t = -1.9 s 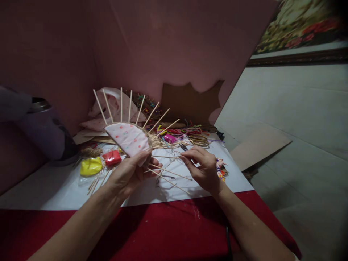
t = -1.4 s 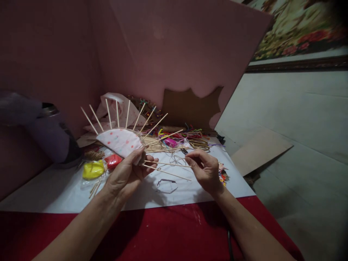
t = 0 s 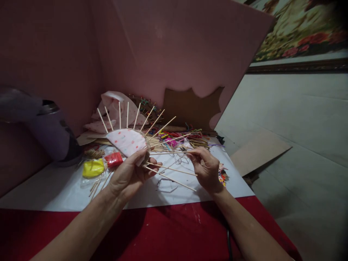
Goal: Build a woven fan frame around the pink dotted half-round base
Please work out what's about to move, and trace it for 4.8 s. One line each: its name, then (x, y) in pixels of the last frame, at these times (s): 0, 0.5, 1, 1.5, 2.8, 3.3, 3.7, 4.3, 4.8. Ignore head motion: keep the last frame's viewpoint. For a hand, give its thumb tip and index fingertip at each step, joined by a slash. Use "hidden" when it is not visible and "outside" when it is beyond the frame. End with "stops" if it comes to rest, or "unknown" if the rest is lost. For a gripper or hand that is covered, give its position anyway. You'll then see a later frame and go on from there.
pink dotted half-round fan base with wooden spokes: (129, 143) (135, 141) (144, 142) (150, 145) (135, 135) (152, 145) (152, 144) (155, 148) (157, 148)
thin jute twine: (181, 155) (187, 155) (185, 158) (184, 161) (177, 154) (192, 154) (194, 152) stops
left hand: (147, 152)/(153, 149) (153, 155)/(155, 157) (159, 161)/(158, 164) (163, 164)/(164, 166) (154, 153)/(157, 148) (160, 164)/(162, 168) (160, 165)/(162, 165) (161, 170)/(163, 172) (158, 171)/(163, 180)
right hand: (189, 155)/(188, 155) (194, 156)/(193, 155) (190, 158)/(188, 157) (188, 159)/(189, 159) (184, 161)/(184, 161) (196, 151)/(197, 152) (200, 149)/(201, 149) (199, 148)/(200, 150) (198, 149)/(199, 151)

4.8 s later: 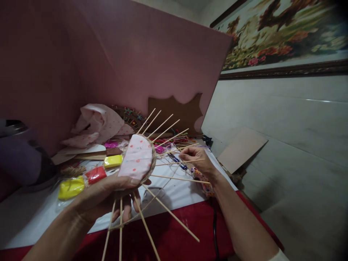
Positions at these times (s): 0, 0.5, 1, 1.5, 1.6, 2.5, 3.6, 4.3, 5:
pink dotted half-round fan base with wooden spokes: (138, 159) (140, 160) (141, 162) (144, 167) (142, 167) (140, 158) (123, 152) (114, 152) (125, 154)
thin jute twine: (178, 159) (182, 156) (185, 155) (186, 155) (186, 155) (172, 159) (164, 153) (148, 178) (155, 181)
left hand: (139, 182)/(145, 190) (143, 188)/(148, 188) (143, 191)/(147, 185) (140, 193)/(147, 186) (138, 191)/(142, 190) (141, 175)/(144, 186) (133, 160)/(140, 165) (124, 156)/(139, 160) (137, 161)/(148, 164)
right hand: (179, 155)/(181, 157) (184, 150)/(189, 154) (189, 152)/(193, 155) (188, 152)/(192, 153) (190, 151)/(192, 152) (176, 156)/(179, 159) (175, 155)/(175, 151) (160, 182)/(145, 191) (153, 192)/(152, 197)

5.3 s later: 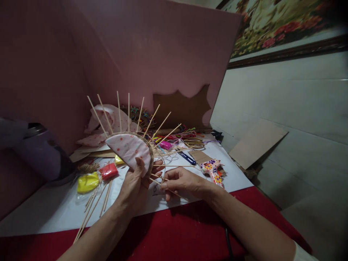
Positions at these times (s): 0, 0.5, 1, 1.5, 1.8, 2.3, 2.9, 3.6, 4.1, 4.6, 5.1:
pink dotted half-round fan base with wooden spokes: (132, 150) (126, 150) (129, 151) (166, 149) (176, 153) (177, 179) (172, 191) (172, 195) (171, 200) (171, 199) (168, 208)
thin jute twine: (163, 175) (155, 169) hidden hidden hidden (159, 166) (153, 170) (153, 167) (156, 168) (154, 165) (151, 168)
left hand: (143, 157)/(154, 160) (136, 158)/(143, 156) (144, 157)/(143, 155) (171, 161)/(166, 165) (163, 165)/(162, 165) (153, 159)/(156, 158) (147, 159)/(151, 152) (146, 160)/(145, 149) (138, 153)/(152, 149) (133, 149)/(147, 146) (145, 153)/(147, 153)
right hand: (161, 187)/(164, 192) (174, 175)/(166, 175) (164, 186)/(159, 167) (181, 147)/(177, 150) (185, 144)/(182, 146) (177, 166)/(174, 167) (171, 183)/(166, 180) (170, 189)/(164, 184) (170, 195)/(164, 191) (167, 185)/(163, 187) (167, 183)/(160, 188)

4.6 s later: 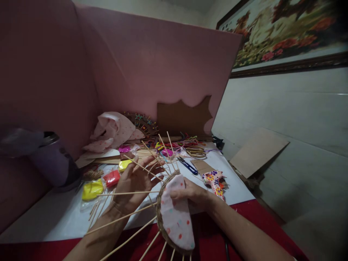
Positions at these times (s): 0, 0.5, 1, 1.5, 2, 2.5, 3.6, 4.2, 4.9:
pink dotted half-round fan base with wooden spokes: (175, 211) (172, 220) (177, 223) (177, 224) (173, 201) (179, 186) (178, 186) (175, 195) (174, 198)
thin jute twine: (159, 175) (156, 178) (163, 175) (161, 176) (158, 169) (161, 179) (160, 177) (152, 170) (150, 172)
left hand: (140, 159)/(153, 157) (150, 163)/(153, 163) (157, 166)/(159, 167) (156, 166)/(158, 167) (150, 164)/(152, 162) (161, 179)/(164, 172) (156, 178)/(155, 166) (140, 162)/(149, 155) (139, 159)/(150, 155)
right hand: (171, 197)/(167, 198) (172, 194)/(164, 198) (174, 165)/(175, 171) (174, 171)/(168, 176) (168, 187)/(165, 185) (178, 171)/(177, 169) (177, 170)/(177, 170) (172, 181)/(169, 181) (171, 183)/(168, 182)

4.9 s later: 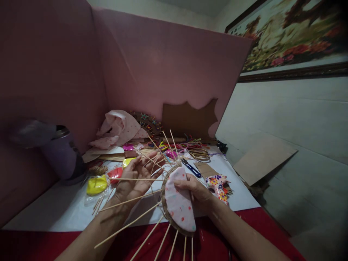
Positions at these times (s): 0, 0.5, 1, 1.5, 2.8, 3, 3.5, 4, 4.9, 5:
pink dotted half-round fan base with wooden spokes: (178, 198) (184, 184) (185, 181) (185, 182) (191, 172) (190, 172) (190, 172) (183, 187) (181, 196) (181, 199)
thin jute twine: (154, 171) (165, 175) (168, 175) (166, 175) (171, 173) (171, 173) (171, 175) (160, 180) (154, 177) (154, 175)
left hand: (144, 157)/(155, 153) (167, 180)/(170, 175) (167, 185)/(170, 179) (167, 185)/(169, 179) (162, 174)/(162, 173) (164, 174)/(163, 173) (165, 174)/(166, 170) (150, 165)/(156, 163) (146, 160)/(157, 160) (146, 160)/(156, 159)
right hand: (175, 183)/(172, 182) (184, 168)/(184, 169) (186, 166)/(186, 166) (186, 165)/(185, 165) (193, 159)/(193, 160) (193, 159)/(193, 160) (192, 159)/(191, 160) (181, 171)/(180, 171) (177, 180)/(175, 180) (176, 182)/(173, 183)

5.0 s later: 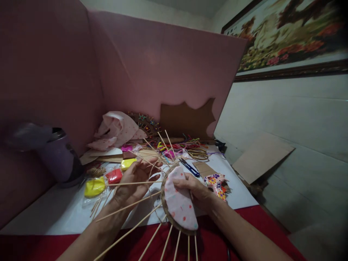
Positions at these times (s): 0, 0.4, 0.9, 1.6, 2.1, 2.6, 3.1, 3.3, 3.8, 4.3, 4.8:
pink dotted half-round fan base with wooden spokes: (179, 199) (177, 203) (177, 203) (176, 206) (176, 206) (178, 210) (180, 214) stops
thin jute twine: (152, 175) (151, 174) (151, 173) (151, 170) (152, 169) (154, 169) (163, 167) (163, 167) (170, 170) (167, 171) (163, 172)
left hand: (143, 161)/(154, 160) (147, 161)/(153, 161) (147, 161)/(153, 163) (149, 168)/(149, 163) (150, 168)/(150, 160) (152, 171)/(153, 163) (155, 172)/(156, 164) (156, 172)/(157, 164) (155, 172)/(157, 165) (155, 174)/(156, 168) (154, 175)/(155, 169)
right hand: (174, 183)/(171, 183) (172, 188)/(168, 187) (172, 187)/(168, 187) (170, 189)/(166, 190) (172, 189)/(167, 190) (177, 176)/(170, 180) (174, 169)/(172, 169) (173, 168)/(173, 169) (202, 154)/(202, 158) (213, 161)/(212, 165) (214, 186)/(217, 177)

